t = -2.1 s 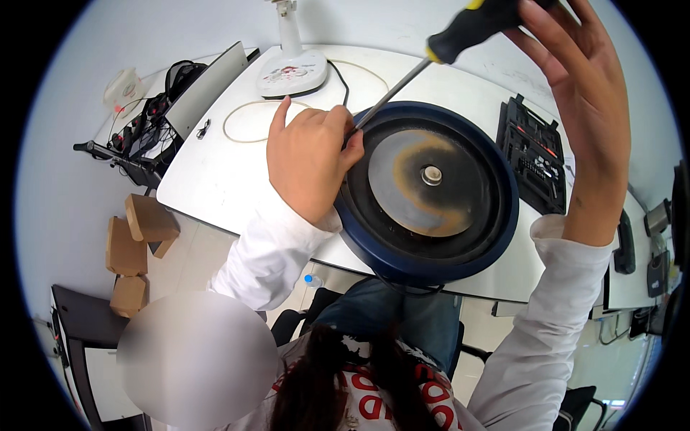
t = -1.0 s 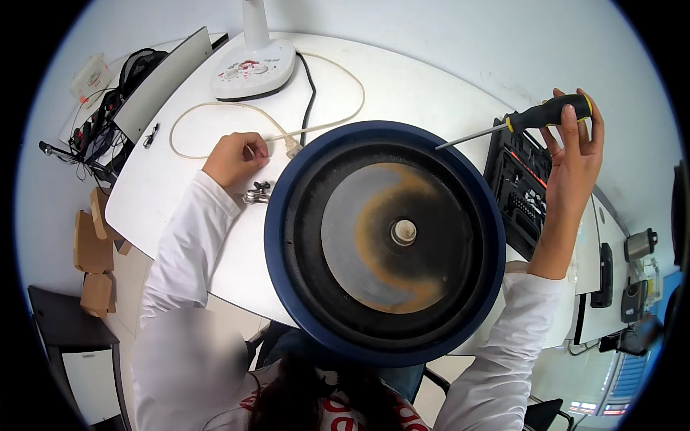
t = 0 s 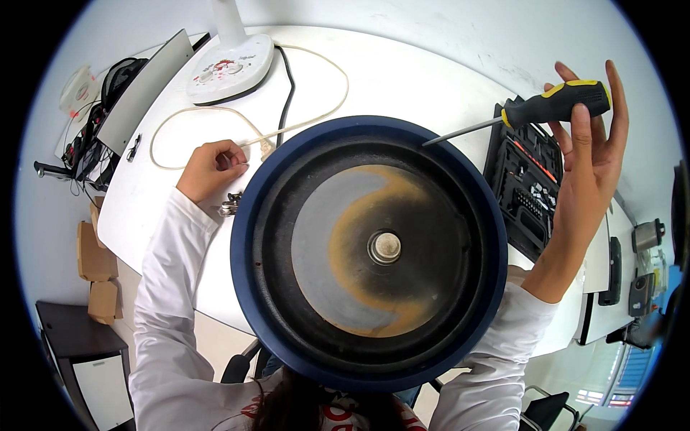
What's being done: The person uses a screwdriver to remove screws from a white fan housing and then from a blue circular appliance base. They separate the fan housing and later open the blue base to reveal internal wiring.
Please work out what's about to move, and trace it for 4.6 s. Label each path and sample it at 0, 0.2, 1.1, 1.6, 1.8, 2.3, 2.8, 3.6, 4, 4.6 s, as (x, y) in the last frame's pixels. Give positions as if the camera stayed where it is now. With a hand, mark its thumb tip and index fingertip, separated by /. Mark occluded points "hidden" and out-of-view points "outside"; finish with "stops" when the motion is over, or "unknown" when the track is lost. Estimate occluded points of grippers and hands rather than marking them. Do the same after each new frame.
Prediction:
black and yellow screwdriver: (512, 115) (506, 114) (513, 115) (513, 119) (513, 118) (514, 119) (531, 112) (530, 83) (529, 83) (509, 108)
left hand: (243, 170)/(242, 165) (244, 169)/(242, 165) (245, 169)/(242, 167) (244, 169)/(241, 168) (244, 170)/(240, 167) (245, 171)/(239, 167) (179, 308)/(201, 289) (330, 291)/(345, 274) (392, 293)/(400, 279) (288, 360)/(289, 346)
right hand: (581, 103)/(593, 70) (570, 100)/(592, 61) (550, 83)/(587, 67) (554, 84)/(588, 69) (555, 82)/(588, 72) (555, 84)/(590, 73) (525, 84)/(567, 63) (510, 79)/(554, 59) (509, 82)/(554, 59) (562, 84)/(579, 62)

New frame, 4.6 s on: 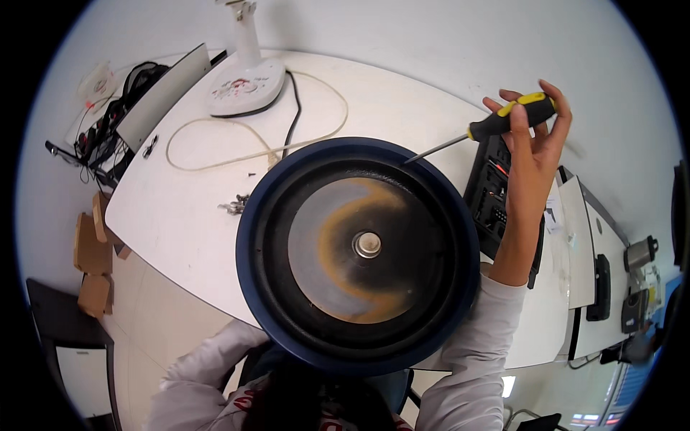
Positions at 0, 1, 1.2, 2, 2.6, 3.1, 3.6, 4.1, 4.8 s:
black and yellow screwdriver: (479, 130) (492, 132) (489, 132) (476, 114) (493, 105) (490, 105) (481, 107) (482, 103) (481, 97)
left hand: (276, 361)/(278, 350) (250, 310)/(273, 267) (252, 309)/(273, 272) (251, 309)/(273, 271) (249, 312)/(271, 273) (249, 312)/(272, 272) (250, 313)/(273, 270) stops
right hand: (522, 105)/(542, 85) (536, 75)/(537, 86) (539, 74)/(532, 83) (534, 53)/(512, 28) (550, 50)/(516, 36) (547, 56)/(522, 43) (534, 68)/(504, 40) (536, 67)/(499, 46) (516, 50)/(492, 35)

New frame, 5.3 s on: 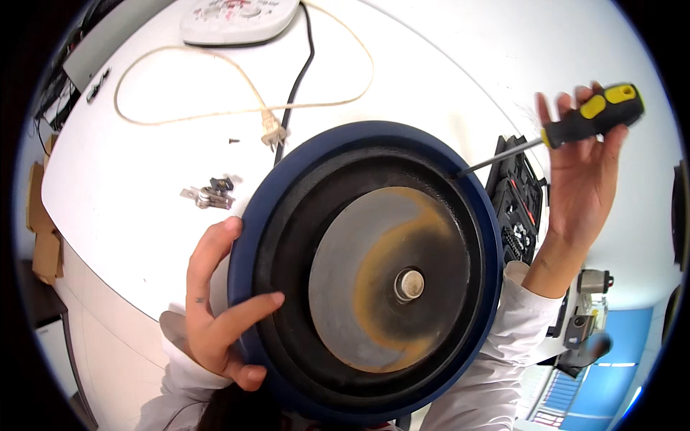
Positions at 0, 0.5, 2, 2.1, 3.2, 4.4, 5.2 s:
black and yellow screwdriver: (553, 136) (558, 133) (568, 165) (569, 165) (572, 197) (558, 146) (571, 131)
left hand: (267, 372)/(270, 296) (387, 183)/(413, 162) (427, 153)/(439, 150) (427, 153)/(439, 149) (425, 148)/(432, 135) (573, 131)/(572, 104) (570, 152)/(565, 110)
right hand: (623, 134)/(593, 88) (603, 100)/(608, 76) (618, 140)/(607, 127) (618, 144)/(607, 122) (614, 199)/(606, 147) (612, 121)/(601, 104) (622, 113)/(627, 98)

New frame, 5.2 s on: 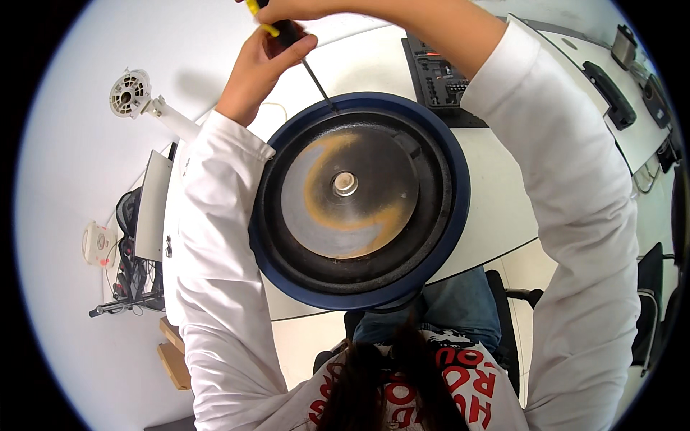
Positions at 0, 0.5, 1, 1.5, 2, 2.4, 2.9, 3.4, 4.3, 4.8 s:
black and yellow screwdriver: (291, 41) (304, 37) (304, 45) (302, 36) (518, 42) (604, 85) (606, 101) (564, 146) (509, 140) (506, 123)
small dark screw: (333, 109) (333, 109) (331, 113) (329, 106) (222, 170) (229, 224) hidden hidden hidden hidden
left hand: (309, 41)/(303, 24) (309, 44)/(308, 24) (322, 117)/(325, 105) (323, 107)/(326, 98) (230, 169)/(231, 165) (237, 220)/(235, 217) (246, 211)/(243, 205) stops
right hand: (256, 17)/outside (276, 16)/outside (308, 33)/outside (303, 17)/outside unknown

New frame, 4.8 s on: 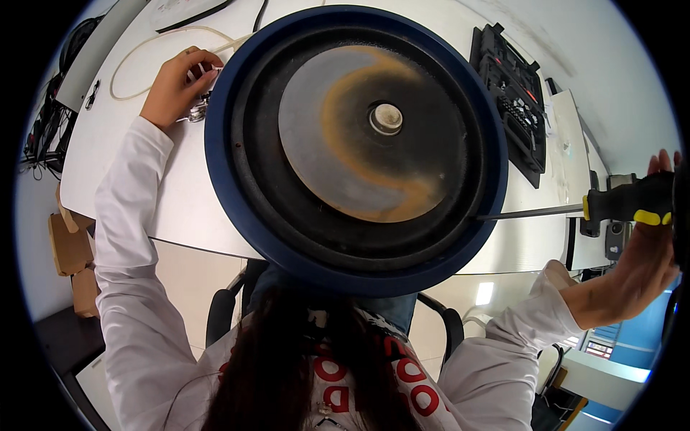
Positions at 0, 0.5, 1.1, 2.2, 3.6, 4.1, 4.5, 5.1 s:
black and yellow screwdriver: (595, 207) (594, 227) (591, 254) (601, 209) (610, 180) (601, 185) (605, 190) (605, 193)
left hand: (212, 73)/(216, 66) (212, 72)/(214, 67) (211, 75)/(214, 70) (216, 72)/(218, 69) (601, 218)/(601, 191) (606, 238)/(604, 162) (618, 219)/(605, 182) (612, 242)/(597, 204)

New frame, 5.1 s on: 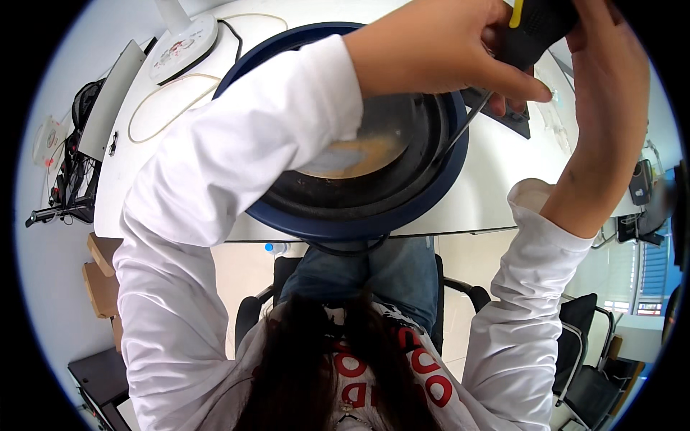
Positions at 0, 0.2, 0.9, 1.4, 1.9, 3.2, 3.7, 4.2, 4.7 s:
black and yellow screwdriver: (507, 62) (522, 78) (517, 77) (521, 83) (536, 90) (534, 96) (534, 100) (600, 149) (624, 175)
small dark screw: (439, 159) (439, 159) (439, 159) (439, 159) (439, 159) (439, 159) (440, 163) (337, 94) (240, 50)
left hand: (554, 109)/(533, 91) (575, 91)/(562, 89) (580, 89)/(562, 77) (602, 145)/(570, 75) (601, 153)/(571, 93) (493, 140)/(515, 109) (432, 166)/(437, 153) (431, 165)/(429, 160) (236, 54)/(233, 46)

